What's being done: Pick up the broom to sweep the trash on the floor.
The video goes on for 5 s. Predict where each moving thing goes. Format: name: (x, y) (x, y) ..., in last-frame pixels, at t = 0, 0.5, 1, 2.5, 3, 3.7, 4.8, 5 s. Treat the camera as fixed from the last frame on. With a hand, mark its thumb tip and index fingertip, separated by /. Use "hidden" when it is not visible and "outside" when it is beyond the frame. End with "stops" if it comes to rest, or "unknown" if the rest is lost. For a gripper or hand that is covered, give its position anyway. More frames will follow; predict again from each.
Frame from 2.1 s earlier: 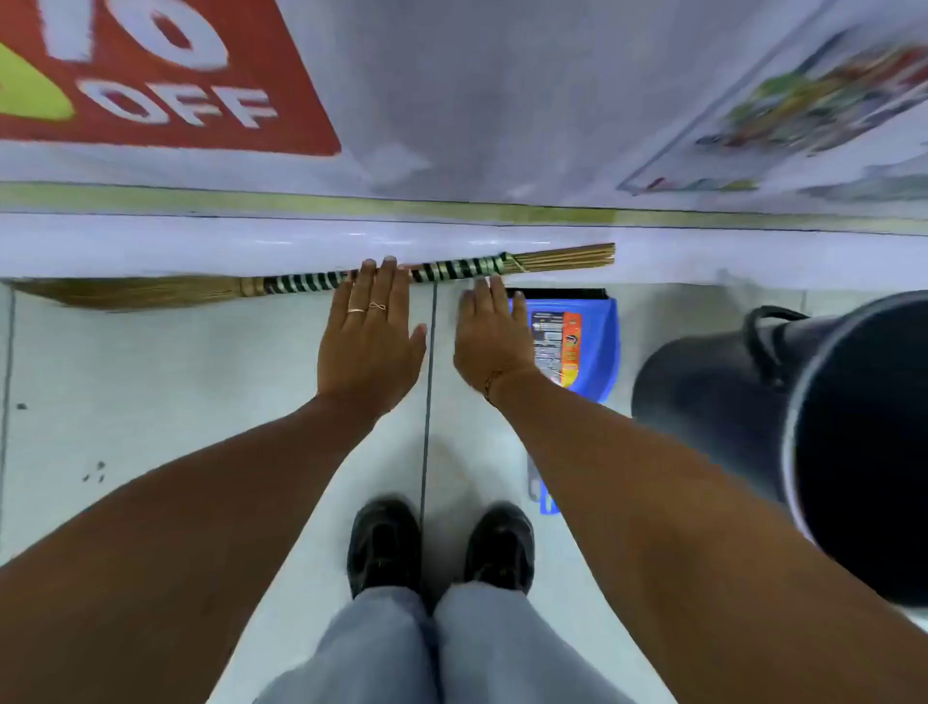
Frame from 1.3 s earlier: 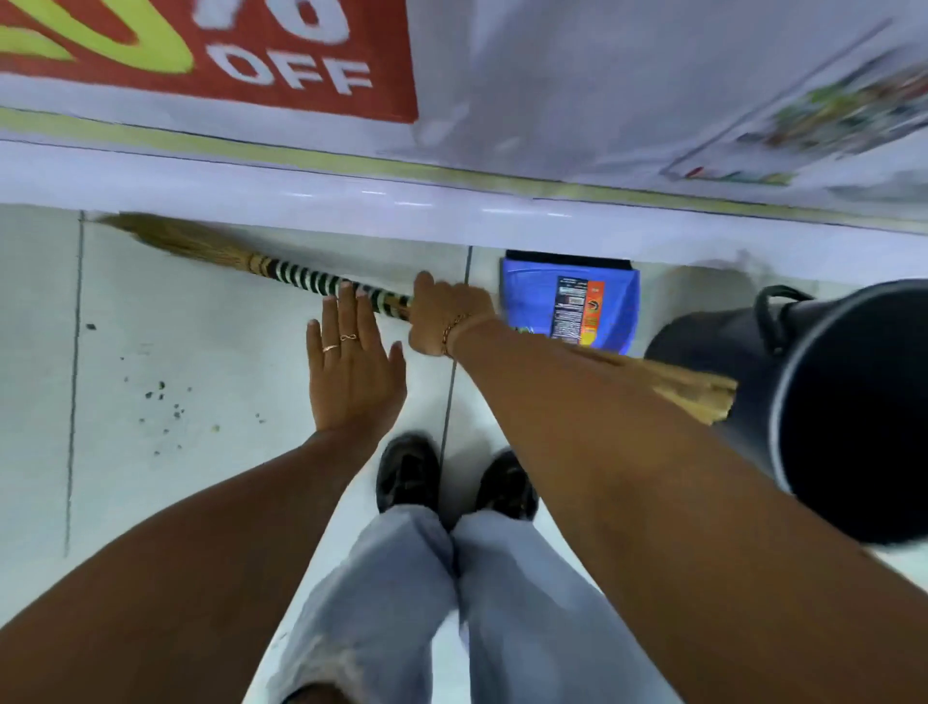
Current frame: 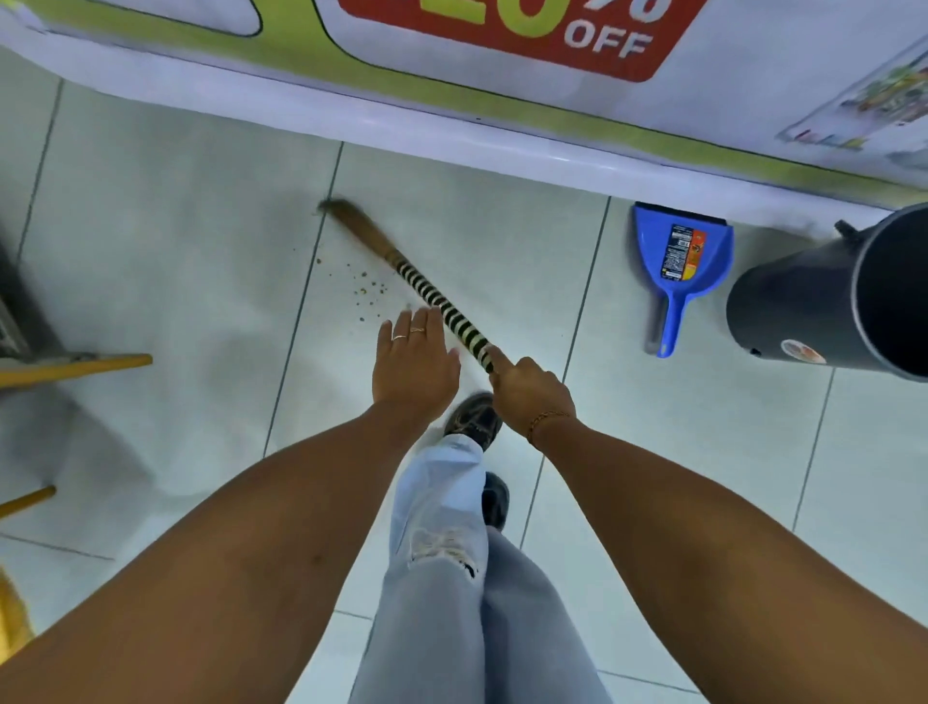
straw broom with striped handle: (464, 331) (467, 456) (350, 433) (261, 284) (333, 203) (404, 232) (390, 225) (370, 242)
left hand: (451, 354)/(429, 311) (396, 460)/(381, 412) (306, 436)/(295, 387) (218, 341)/(210, 295) (277, 262)/(259, 223) (360, 246)/(337, 212) (346, 264)/(325, 226) (325, 295)/(305, 253)
right hand: (497, 377)/(491, 343) (465, 492)/(473, 477) (352, 465)/(363, 456) (277, 346)/(305, 308) (363, 233)/(373, 228) (461, 249)/(450, 247) (442, 254)/(434, 244) (431, 313)/(419, 278)

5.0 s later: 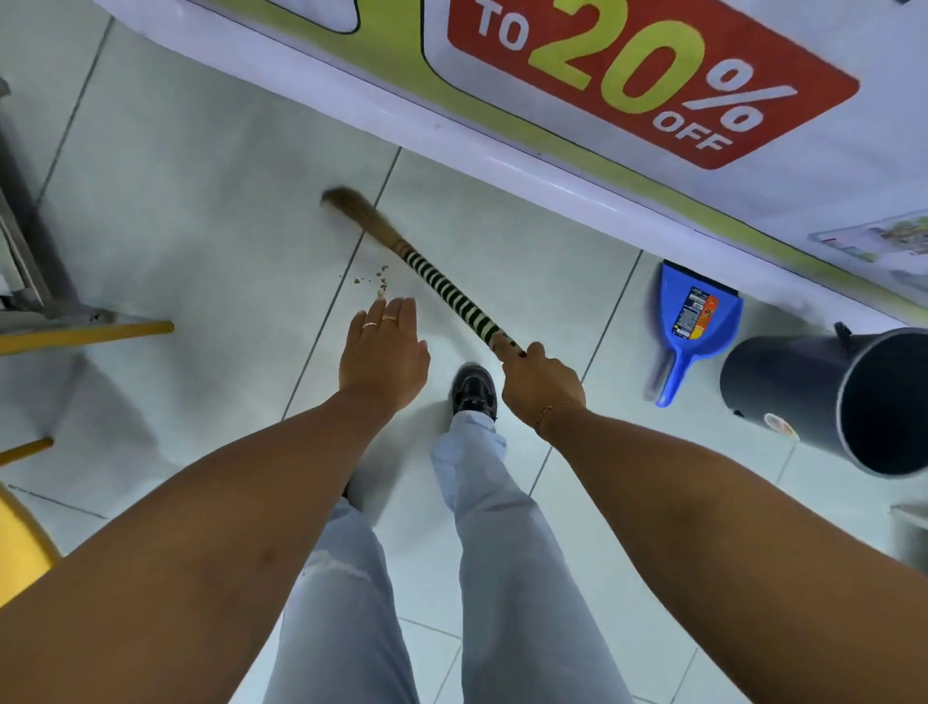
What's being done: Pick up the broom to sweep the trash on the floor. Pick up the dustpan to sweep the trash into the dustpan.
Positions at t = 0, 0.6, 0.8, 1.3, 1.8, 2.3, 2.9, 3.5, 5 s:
straw broom with striped handle: (464, 306) (361, 480) (347, 462) (326, 431) (330, 437) (424, 442) (642, 413) (816, 409) (736, 428)
blue plastic dustpan: (695, 316) (695, 316) (695, 316) (695, 316) (695, 316) (695, 316) (695, 316) (695, 316) (727, 332)
left hand: (415, 348)/(399, 302) (296, 447)/(290, 399) (287, 434)/(280, 387) (279, 422)/(272, 374) (288, 457)/(280, 410) (377, 471)/(375, 420) (598, 429)/(595, 385) (768, 376)/(751, 345) (700, 393)/(673, 375)
right hand: (504, 377)/(493, 338) (347, 522)/(353, 521) (335, 497)/(338, 500) (317, 462)/(324, 468) (328, 483)/(342, 467) (420, 489)/(437, 459) (637, 460)/(644, 451) (818, 454)/(809, 473) (730, 468)/(734, 464)

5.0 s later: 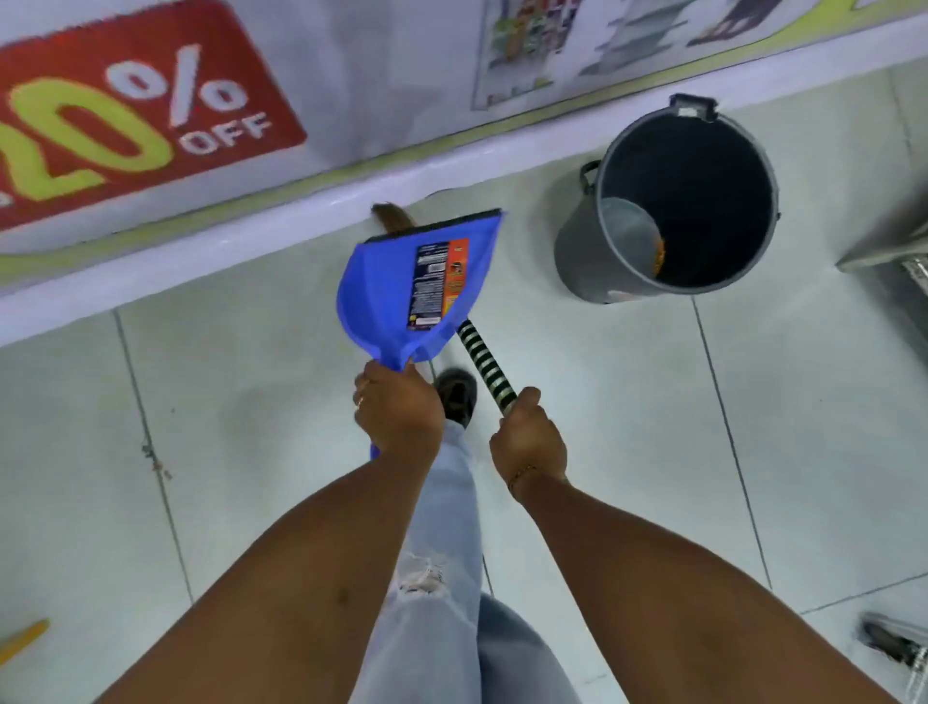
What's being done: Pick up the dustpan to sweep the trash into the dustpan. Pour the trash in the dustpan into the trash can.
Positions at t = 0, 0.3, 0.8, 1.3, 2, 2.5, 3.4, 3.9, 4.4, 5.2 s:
straw broom with striped handle: (492, 373) (447, 490) (224, 542) (191, 499) (248, 479) (274, 492) (251, 536) (161, 500) (420, 312) (639, 301)
blue plastic dustpan: (415, 287) (385, 389) (117, 486) (114, 556) (147, 549) (132, 531) (128, 558) (67, 503) (266, 327) (742, 171)
left hand: (408, 378)/(374, 379) (350, 517)/(327, 496) (85, 633)/(40, 627) (117, 641)/(90, 646) (147, 632)/(122, 616) (110, 623)/(83, 607) (120, 644)/(90, 629) (73, 612)/(54, 600) (257, 455)/(231, 423) (666, 187)/(664, 203)
right hand: (506, 421)/(521, 407) (448, 525)/(470, 515) (224, 567)/(261, 554) (206, 520)/(232, 510) (281, 500)/(279, 470) (316, 513)/(310, 479) (290, 547)/(282, 518) (208, 528)/(206, 480) (469, 357)/(464, 306) (667, 305)/(642, 285)

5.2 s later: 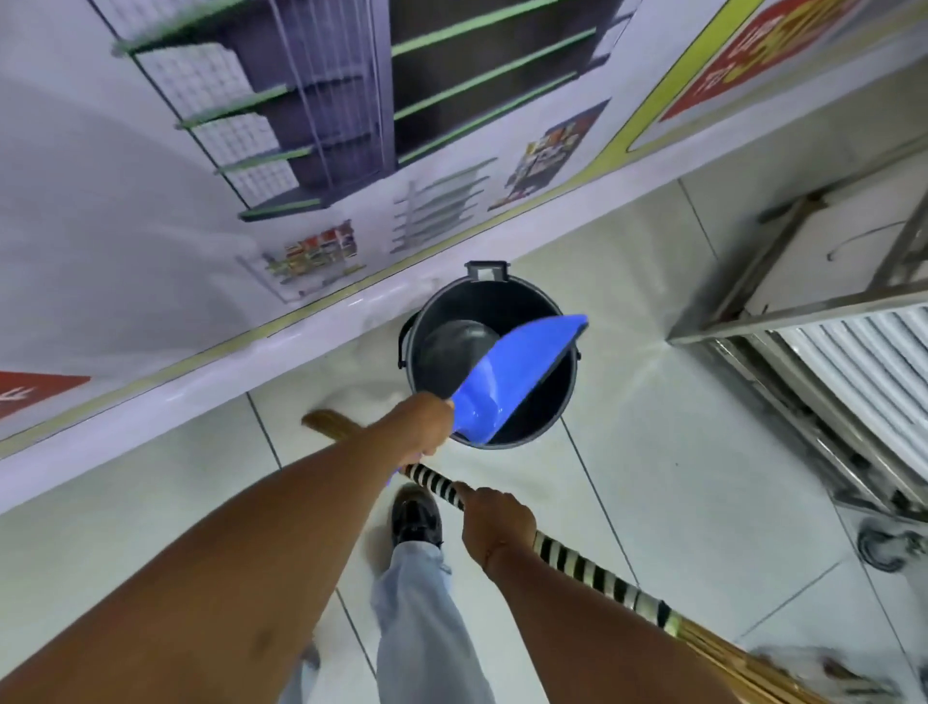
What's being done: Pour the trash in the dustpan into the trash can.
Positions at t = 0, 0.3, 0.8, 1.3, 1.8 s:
straw broom with striped handle: (452, 494) (411, 478) (260, 493) (141, 435) (133, 464)
blue plastic dustpan: (510, 377) (463, 375) (94, 535) (181, 525) (197, 499)
left hand: (441, 410)/(438, 433) (368, 411)/(367, 399) outside (181, 631)/(175, 621) (214, 576)/(196, 574)
right hand: (472, 504)/(456, 473) (435, 499)/(418, 463) (255, 507)/(251, 470) (168, 420)/(161, 415) (225, 452)/(220, 448)

